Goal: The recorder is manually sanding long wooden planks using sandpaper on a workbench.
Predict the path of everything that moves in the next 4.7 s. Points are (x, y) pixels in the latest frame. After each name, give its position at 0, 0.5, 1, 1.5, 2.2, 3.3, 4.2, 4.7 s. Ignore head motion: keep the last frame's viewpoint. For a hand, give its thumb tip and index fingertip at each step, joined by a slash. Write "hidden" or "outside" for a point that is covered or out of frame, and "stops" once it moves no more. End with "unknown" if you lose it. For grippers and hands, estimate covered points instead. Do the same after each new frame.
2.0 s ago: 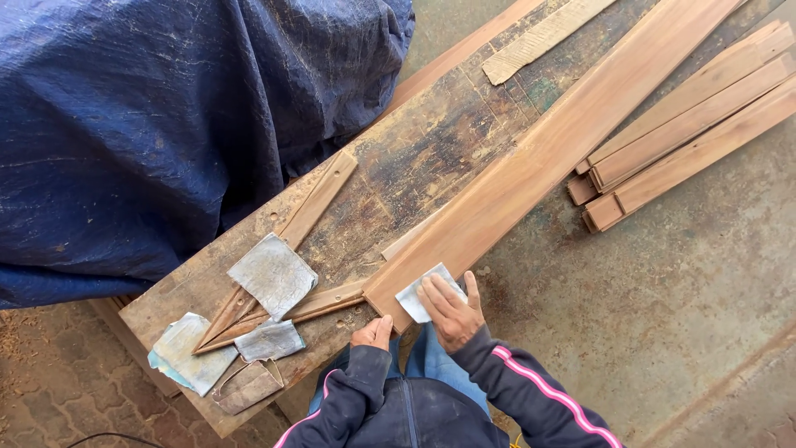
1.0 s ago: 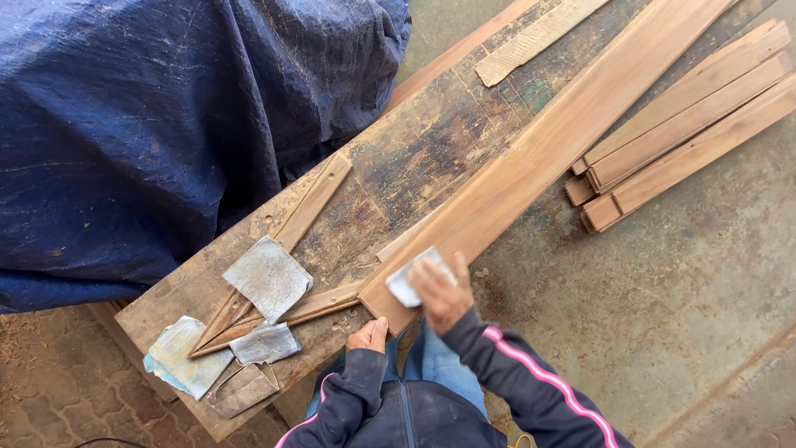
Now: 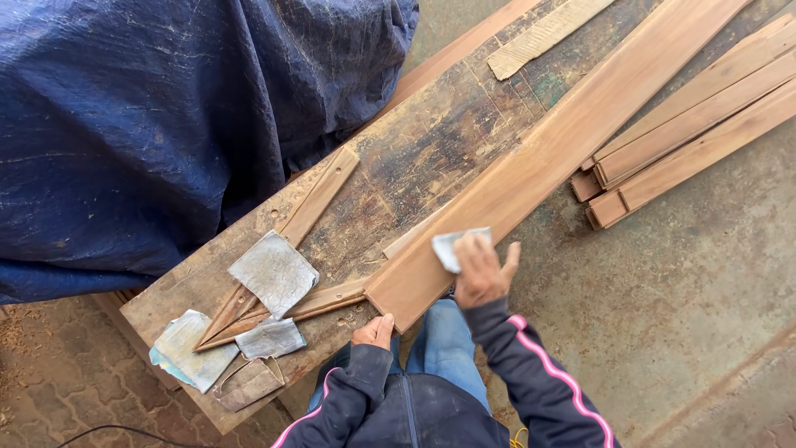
folded gray sandpaper: (456, 246) (422, 291) (450, 243) (388, 320) (401, 299) (493, 211) (425, 294) (463, 239)
long wide wooden plank: (601, 108) (598, 104) (583, 115) (579, 105) (585, 111) (583, 118) stops
left hand: (389, 317)/(395, 328) (391, 317)/(393, 334) (390, 344)/(395, 322) (394, 348)/(396, 319) (388, 351)/(391, 317) (369, 320)/(365, 305) (376, 284)/(368, 279) (375, 308)/(373, 277)
right hand: (464, 266)/(456, 247) (452, 281)/(437, 267) (453, 267)/(442, 248) (410, 320)/(393, 303) (419, 305)/(404, 290) (491, 232)/(485, 215) (448, 294)/(436, 274) (468, 264)/(455, 245)

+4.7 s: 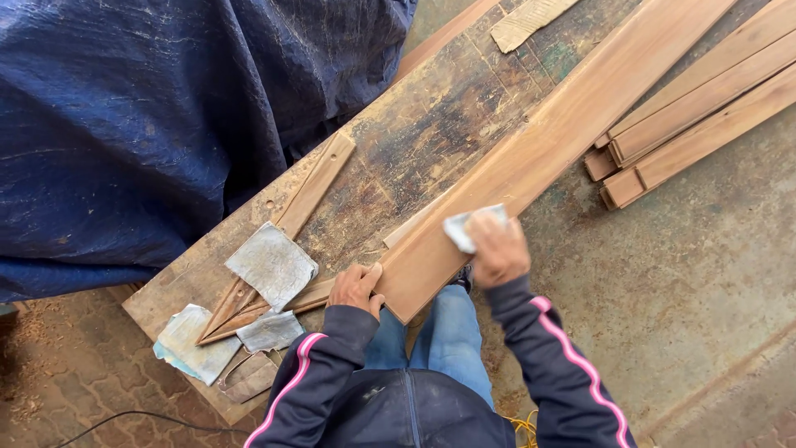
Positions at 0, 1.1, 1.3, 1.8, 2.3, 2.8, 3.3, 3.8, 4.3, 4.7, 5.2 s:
folded gray sandpaper: (469, 225) (425, 282) (512, 204) (543, 182) (606, 116) (577, 108) (485, 195) (414, 289) (415, 281) (430, 256) (489, 217)
long wide wooden plank: (597, 91) (601, 96) (586, 96) (583, 106) (563, 107) (575, 93) (588, 95) (582, 91) (580, 94) (583, 90) (586, 84)
left hand: (382, 298)/(378, 267) (380, 283)/(370, 274) (384, 281)/(376, 271) (400, 278)/(382, 271) (398, 279)/(379, 273) (409, 280)/(391, 275) (392, 278)/(382, 272) (387, 280)/(380, 272) stops
right hand: (475, 250)/(460, 231) (446, 292)/(428, 276) (501, 234)/(495, 212) (526, 211)/(535, 195) (596, 138)/(605, 124) (561, 134)/(559, 124) (495, 218)/(480, 200) (443, 298)/(423, 277) (433, 293)/(417, 274) (447, 276)/(427, 258) (492, 239)/(479, 222)

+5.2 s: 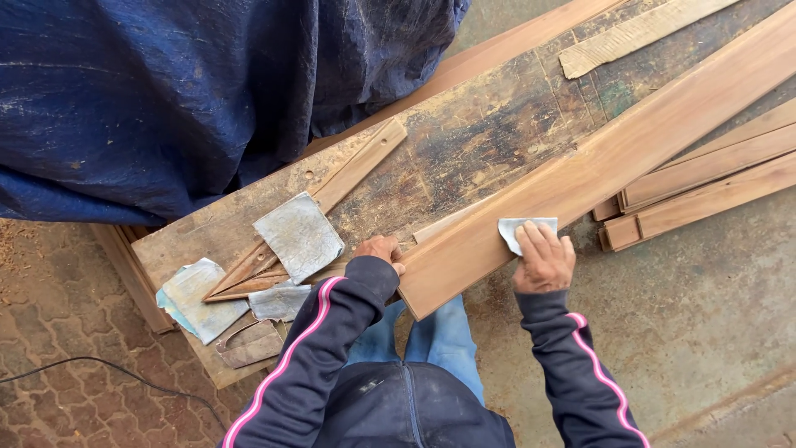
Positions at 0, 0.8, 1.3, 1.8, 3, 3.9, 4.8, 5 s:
folded gray sandpaper: (522, 231) (518, 220) (486, 231) (407, 289) (414, 330) (354, 373) (382, 364) (349, 382)
long wide wooden plank: (648, 134) (640, 133) (646, 136) (650, 132) (600, 252) (568, 223) (558, 197) (469, 188)
left hand: (402, 269)/(394, 258) (400, 271)/(392, 262) (386, 262)/(393, 261) (381, 258)/(391, 254) (575, 263)/(544, 247) (495, 239)/(502, 212) (515, 202)/(496, 181) (485, 213)/(490, 192)
right hand: (519, 253)/(512, 233) (518, 240)/(506, 224) (476, 255)/(467, 235) (429, 302)/(414, 278) (439, 338)/(409, 340) (387, 366)/(361, 381) (396, 360)/(373, 377) (375, 369)/(350, 387)

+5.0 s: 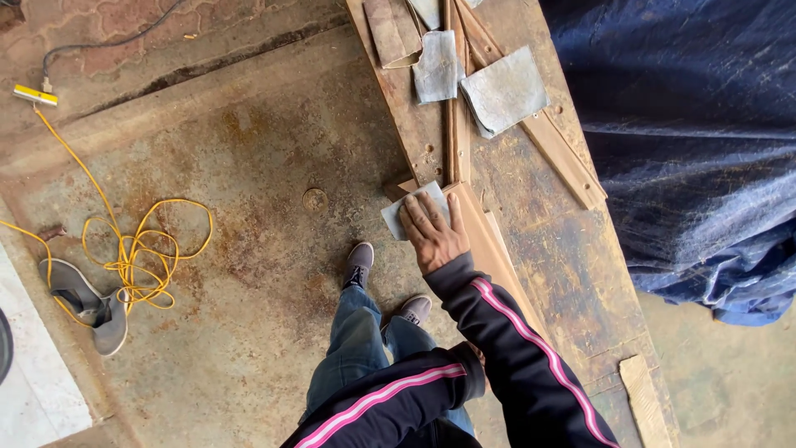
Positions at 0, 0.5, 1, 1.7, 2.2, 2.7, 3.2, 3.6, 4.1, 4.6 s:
folded gray sandpaper: (412, 209) (458, 239) (479, 293) (480, 258) (503, 312) (571, 432) (536, 355) (482, 267) (499, 232) (565, 368)
long wide wooden plank: (522, 324) (534, 424) (534, 436) (588, 416) (607, 420) (617, 444) (614, 439) (607, 438) (609, 434) (607, 441)
left hand: (496, 337)/(517, 343) (506, 395)/(509, 388) (505, 388)/(509, 381) (454, 220)/(432, 198) (468, 226)/(438, 209) (472, 232)/(445, 213) (468, 226)/(451, 216) (463, 221)/(447, 212) (464, 221)/(452, 211) (465, 227)/(451, 216)
right hand: (423, 238)/(408, 211) (464, 265)/(449, 239) (479, 312)/(467, 285) (469, 293)/(475, 261) (498, 330)/(502, 305) (550, 434)/(568, 421) (518, 363)/(532, 342) (473, 295)/(492, 270) (487, 259)/(505, 236) (540, 371)/(564, 361)

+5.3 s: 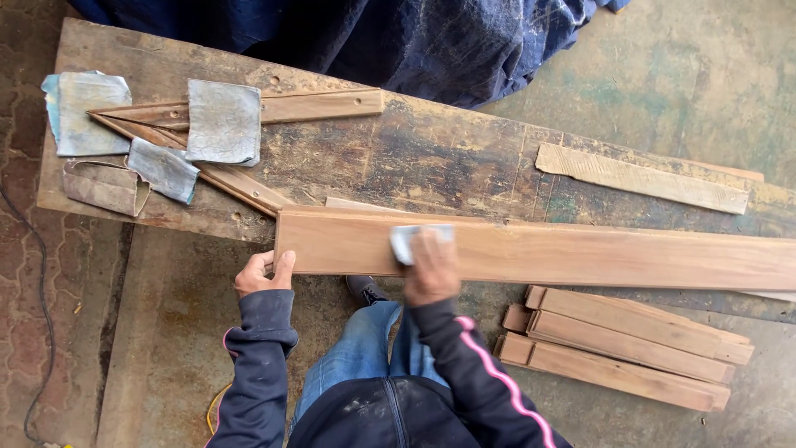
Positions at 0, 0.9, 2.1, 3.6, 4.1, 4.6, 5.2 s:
folded gray sandpaper: (418, 241) (503, 263) (506, 266) (452, 272) (419, 271) (466, 273) (508, 280)
right hand: (429, 267)/(425, 238) (489, 280)/(488, 258) (492, 285)/(485, 261) (457, 293)/(449, 268) (432, 287)/(422, 265) (462, 290)/(452, 270) (492, 298)/(491, 274)

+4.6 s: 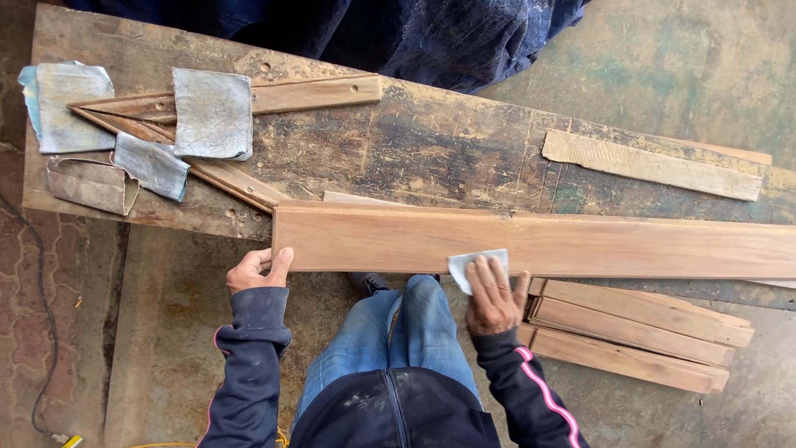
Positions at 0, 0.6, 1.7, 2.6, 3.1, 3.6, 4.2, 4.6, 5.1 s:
folded gray sandpaper: (476, 268) (519, 275) (555, 247) (754, 274) outside outside outside (703, 285) (591, 271)
long wide wooden plank: (568, 248) (568, 254) (596, 253) (599, 267) (592, 269) (586, 266) (578, 264) (621, 267) (614, 241)
left hand: (287, 249)/(276, 251) (289, 248)/(279, 250) (444, 266)/(434, 228) (577, 302)/(601, 240) (574, 304)/(596, 243) (571, 303)/(592, 240) (564, 301)/(586, 238) (590, 302)/(602, 238) (339, 230)/(287, 236)
right hand: (471, 285)/(462, 265) (503, 293)/(502, 269) (553, 276)/(556, 248) (741, 285)/(754, 273) (770, 294)/(784, 284) (794, 265)/outside outside (705, 307)/(712, 284) (605, 292)/(592, 273)

